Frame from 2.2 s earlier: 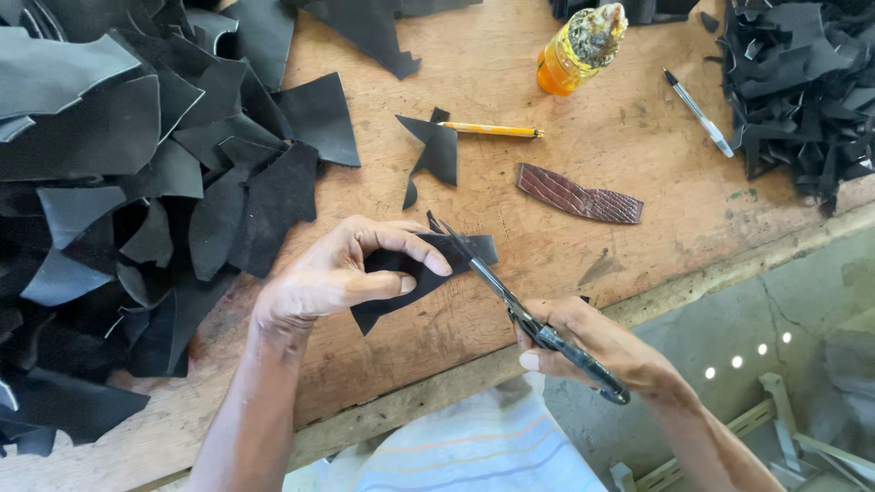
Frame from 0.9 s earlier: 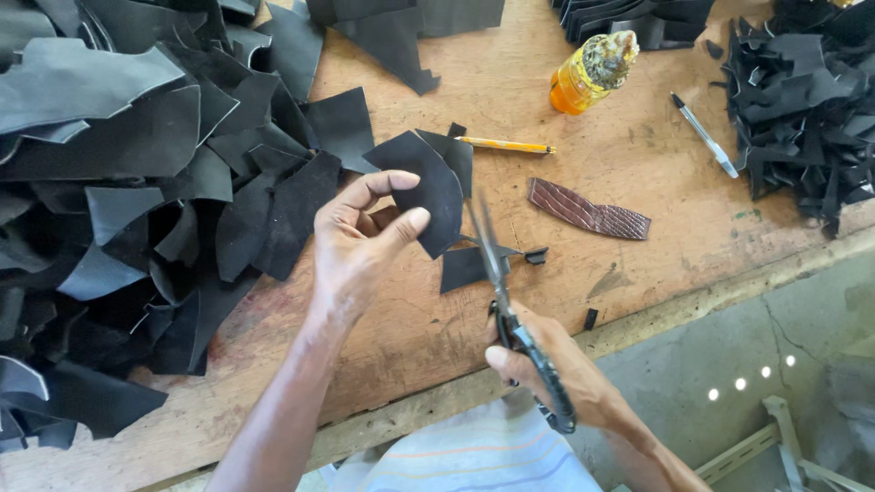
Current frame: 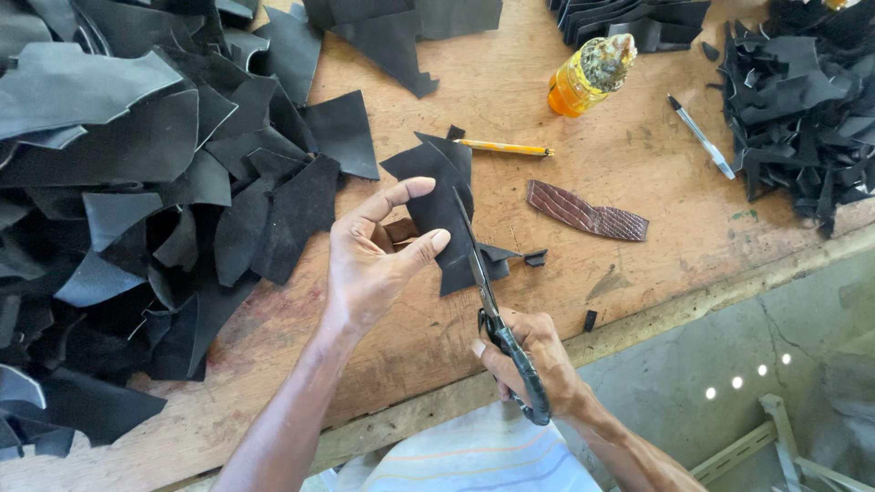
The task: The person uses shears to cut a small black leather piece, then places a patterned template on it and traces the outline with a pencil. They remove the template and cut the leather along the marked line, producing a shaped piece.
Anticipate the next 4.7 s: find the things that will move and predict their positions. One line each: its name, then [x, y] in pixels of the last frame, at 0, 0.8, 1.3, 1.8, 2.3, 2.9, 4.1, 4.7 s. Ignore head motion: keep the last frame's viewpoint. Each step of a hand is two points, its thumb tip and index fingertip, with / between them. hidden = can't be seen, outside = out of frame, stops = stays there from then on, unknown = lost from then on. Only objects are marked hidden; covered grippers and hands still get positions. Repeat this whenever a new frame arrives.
black-handled metal shears: [492, 312] [515, 299] [585, 223] stops
curved black leather piece: [437, 205] [481, 245] [391, 262] [397, 270] [375, 278] [381, 277] [366, 271] [391, 274]
short black leather strip: [462, 275] [462, 275] [462, 275] [479, 272] [479, 275] [468, 265] [458, 277] [456, 253]
thin black leather offcut: [499, 253] [499, 253] [499, 253] [481, 234] [463, 213] stops
left hand: [444, 238]/[431, 182] [482, 282]/[485, 225] [374, 275]/[385, 243] [400, 296]/[410, 262] [338, 302]/[334, 285] [385, 309]/[393, 269] [425, 267]/[418, 237] [401, 305]/[405, 260]
right hand: [476, 345]/[492, 356] [487, 323]/[493, 325] [555, 263]/[598, 253] [495, 258]/[505, 237] [489, 289]/[489, 250] [478, 289]/[474, 245] [468, 305]/[464, 232] [470, 273]/[460, 228]

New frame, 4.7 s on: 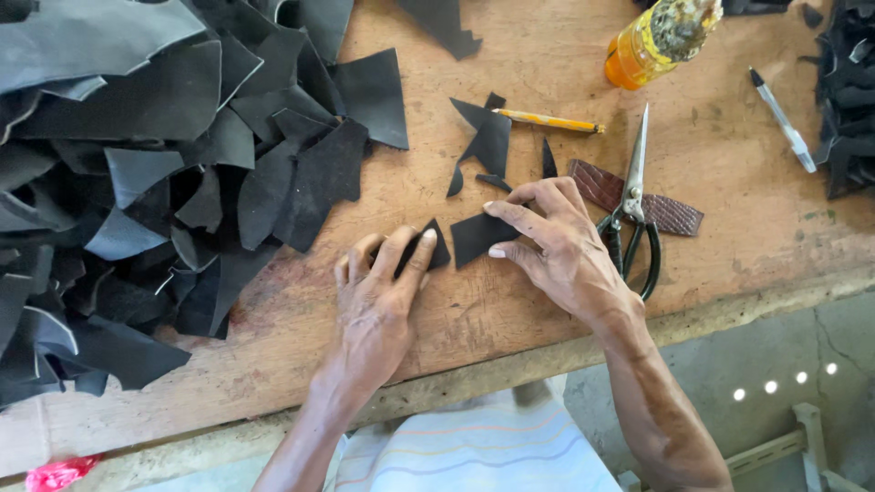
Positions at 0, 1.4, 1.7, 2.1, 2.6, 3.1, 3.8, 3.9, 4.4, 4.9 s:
curved black leather piece: [414, 250] [382, 256] [381, 254] [391, 258] [391, 258] [416, 255] [422, 179] [402, 167] outside outside
short black leather strip: [483, 235] [480, 234] [480, 234] [480, 234] [480, 234] [467, 238] [434, 73] [431, 95] outside outside
pointed black scrap with tail: [487, 137] [490, 136] [509, 144] stops
thin black leather offcut: [494, 182] [507, 177] [533, 178] [557, 177] stops
pointed black leather sliver: [548, 159] [553, 150] [566, 159] stops
left hand: [421, 283]/[429, 238] [460, 300]/[451, 247] [458, 293]/[447, 252] [252, 262]/[261, 247] [250, 260]/[272, 251] [407, 272]/[400, 234] [416, 176]/[411, 162] [395, 161]/[402, 144] outside [485, 60]/[489, 45]
right hand: [497, 256]/[490, 208] [508, 262]/[509, 186] [563, 224]/[565, 188] [497, 312]/[502, 305] [493, 300]/[499, 295] [485, 246]/[468, 209] [443, 72]/[440, 8] [445, 100]/[445, 50] outside [562, 103]/[573, 94]

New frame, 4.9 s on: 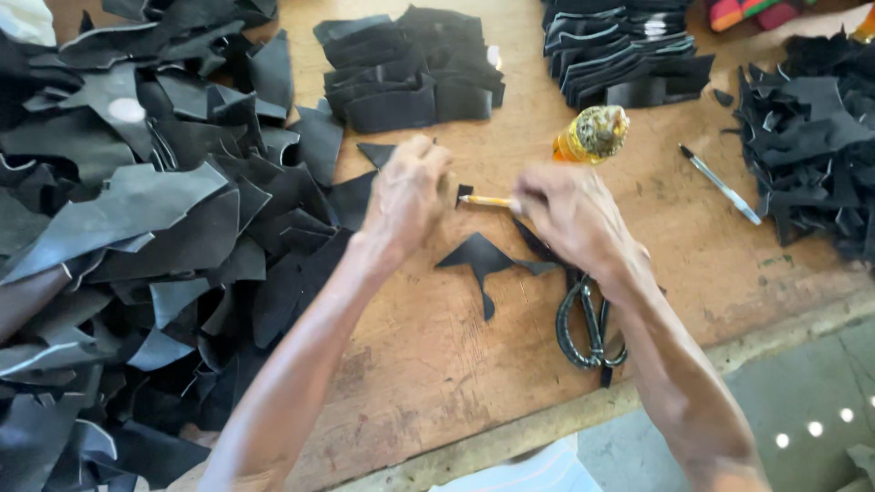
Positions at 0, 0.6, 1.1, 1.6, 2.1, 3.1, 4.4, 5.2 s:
brown patterned template: [606, 269] [606, 269] [606, 269] [606, 269] [606, 269] [606, 269] [582, 262] [506, 289]
fan-shaped black leather piece: [350, 201] [350, 201] [350, 201] [350, 201] [350, 201] [350, 201] [405, 259] [432, 311]
pointed black scrap with tail: [477, 257] [477, 257] [496, 280] [503, 286] [603, 278] hidden hidden hidden
notched triangular black scrap: [379, 156] [379, 156] [403, 169] stops
left hand: [450, 170]/[452, 160] [436, 168]/[441, 174] [467, 273]/[476, 247] [466, 285]/[474, 268] [460, 265]/[460, 257] [408, 314]/[403, 280] [394, 293]/[363, 227] [416, 346]/[389, 266]
right hand: [517, 197]/[525, 189] [522, 242]/[529, 224] [523, 274]/[505, 249] [482, 283]/[480, 242] [559, 277]/[557, 259] [461, 277]/[459, 248] [599, 273]/[603, 251] [504, 295]/[493, 279]

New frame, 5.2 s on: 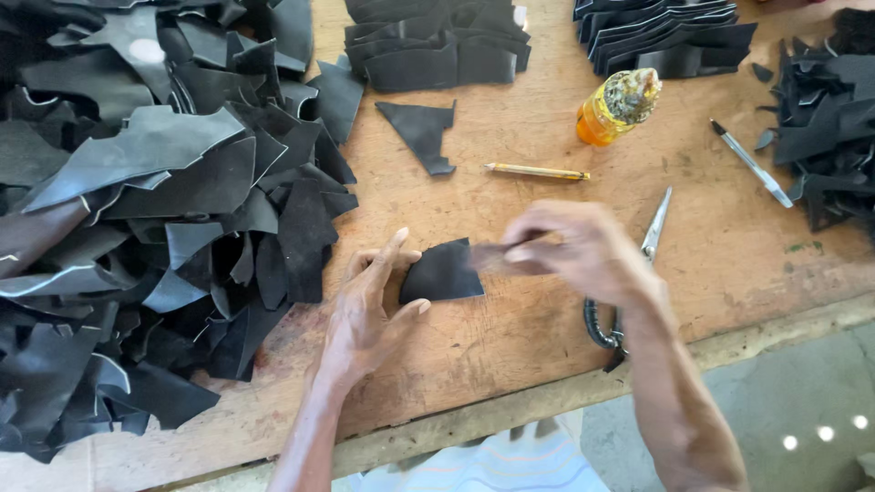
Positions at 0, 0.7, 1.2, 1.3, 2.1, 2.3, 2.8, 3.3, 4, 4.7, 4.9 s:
brown patterned template: [520, 258] [488, 273] [496, 300] [490, 312] [480, 272] [480, 272] [477, 273] [474, 273] [468, 274] [407, 300] [407, 300]
fan-shaped black leather piece: [443, 273] [440, 275] [438, 275] [439, 276] [439, 272] [438, 271] [438, 272] [442, 269] [425, 283] stops
long tapered black leather piece: [194, 186] [194, 186] [194, 186] [194, 186] [194, 186] [194, 186] [194, 186] [194, 186] [194, 186] [159, 183] [192, 156]
left hand: [425, 309]/[403, 226] [422, 319]/[396, 230] [422, 314]/[397, 232] [422, 314]/[397, 232] [413, 304]/[387, 230] [396, 293]/[378, 229] [402, 293]/[370, 228] [408, 304]/[420, 268] [347, 279]/[325, 243] [331, 278]/[321, 242] [332, 276]/[316, 242]
right hand: [517, 263]/[507, 246] [508, 296]/[497, 255] [523, 287]/[476, 267] [516, 296]/[479, 273] [502, 291]/[499, 246] [501, 290]/[495, 249] [501, 293]/[495, 251] [499, 296]/[491, 250] [488, 303]/[481, 250] [181, 157]/[200, 137] [255, 138]/[248, 112]

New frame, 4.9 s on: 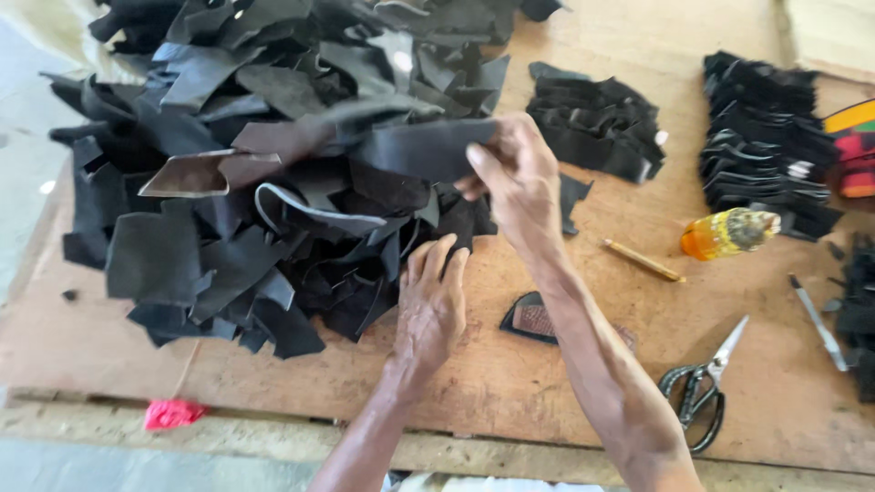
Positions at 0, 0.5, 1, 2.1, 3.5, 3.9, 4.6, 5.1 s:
brown patterned template: [544, 318] [544, 318] [579, 313] [579, 333] [572, 331] [589, 318] stops
long tapered black leather piece: [431, 148] [489, 236] [520, 291] [542, 329] stops
left hand: [459, 280]/[462, 247] [467, 275]/[461, 252] [481, 288]/[482, 276] [502, 351]/[518, 278] [470, 309]/[477, 266] [473, 312]/[480, 268] [474, 307]/[480, 269] [484, 304]/[490, 271]
right hand: [476, 152]/[482, 133] [542, 229]/[542, 217] [558, 318]/[568, 285] [582, 359]/[590, 321] [572, 357]/[587, 322] [593, 344]/[609, 314] [596, 349]/[609, 319] [589, 352]/[605, 322]

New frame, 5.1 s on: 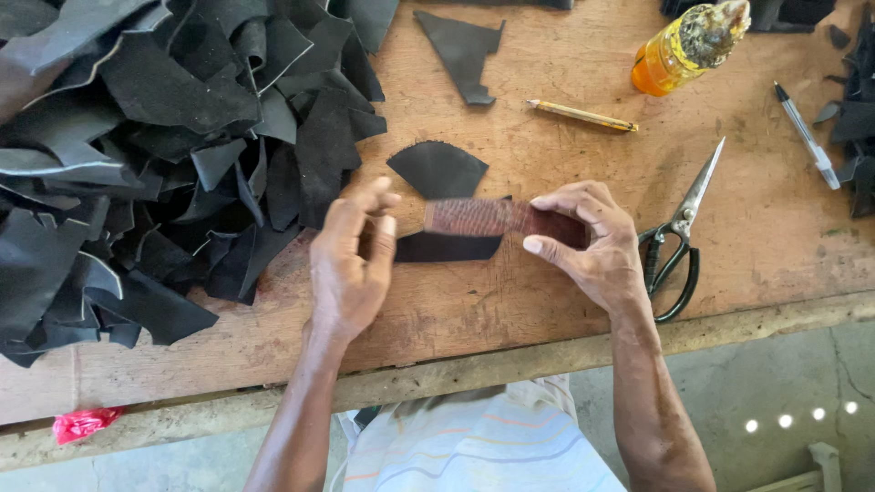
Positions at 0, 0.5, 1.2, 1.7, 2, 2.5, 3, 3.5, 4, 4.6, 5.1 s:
brown patterned template: [507, 217] [494, 234] [488, 230] [487, 228] [487, 227] [487, 226] [493, 226] stops
fan-shaped black leather piece: [439, 168] [439, 168] [439, 168] [439, 168] [439, 168] [439, 168] [430, 167] [437, 146] stops
long tapered black leather piece: [448, 247] [448, 247] [440, 237] [439, 232] [439, 231] [453, 231] [435, 240] [444, 235] stops
left hand: [389, 222]/[384, 182] [372, 216]/[364, 181] [418, 248]/[387, 175] [420, 250]/[388, 170] [419, 251]/[391, 175] [407, 273]/[455, 242] [454, 273]/[464, 243] [483, 249]/[477, 232] [481, 254]/[485, 220] [473, 252]/[482, 217] [458, 255]/[475, 224]
right hand: [525, 247]/[540, 206] [509, 259]/[518, 216] [507, 254]/[515, 212] [510, 251]/[516, 207] [511, 252]/[517, 210] [489, 190]/[498, 154] [438, 196]/[434, 138] [425, 151]/[433, 82] [523, 244]/[516, 201] [528, 251]/[517, 196] [523, 243]/[515, 207]

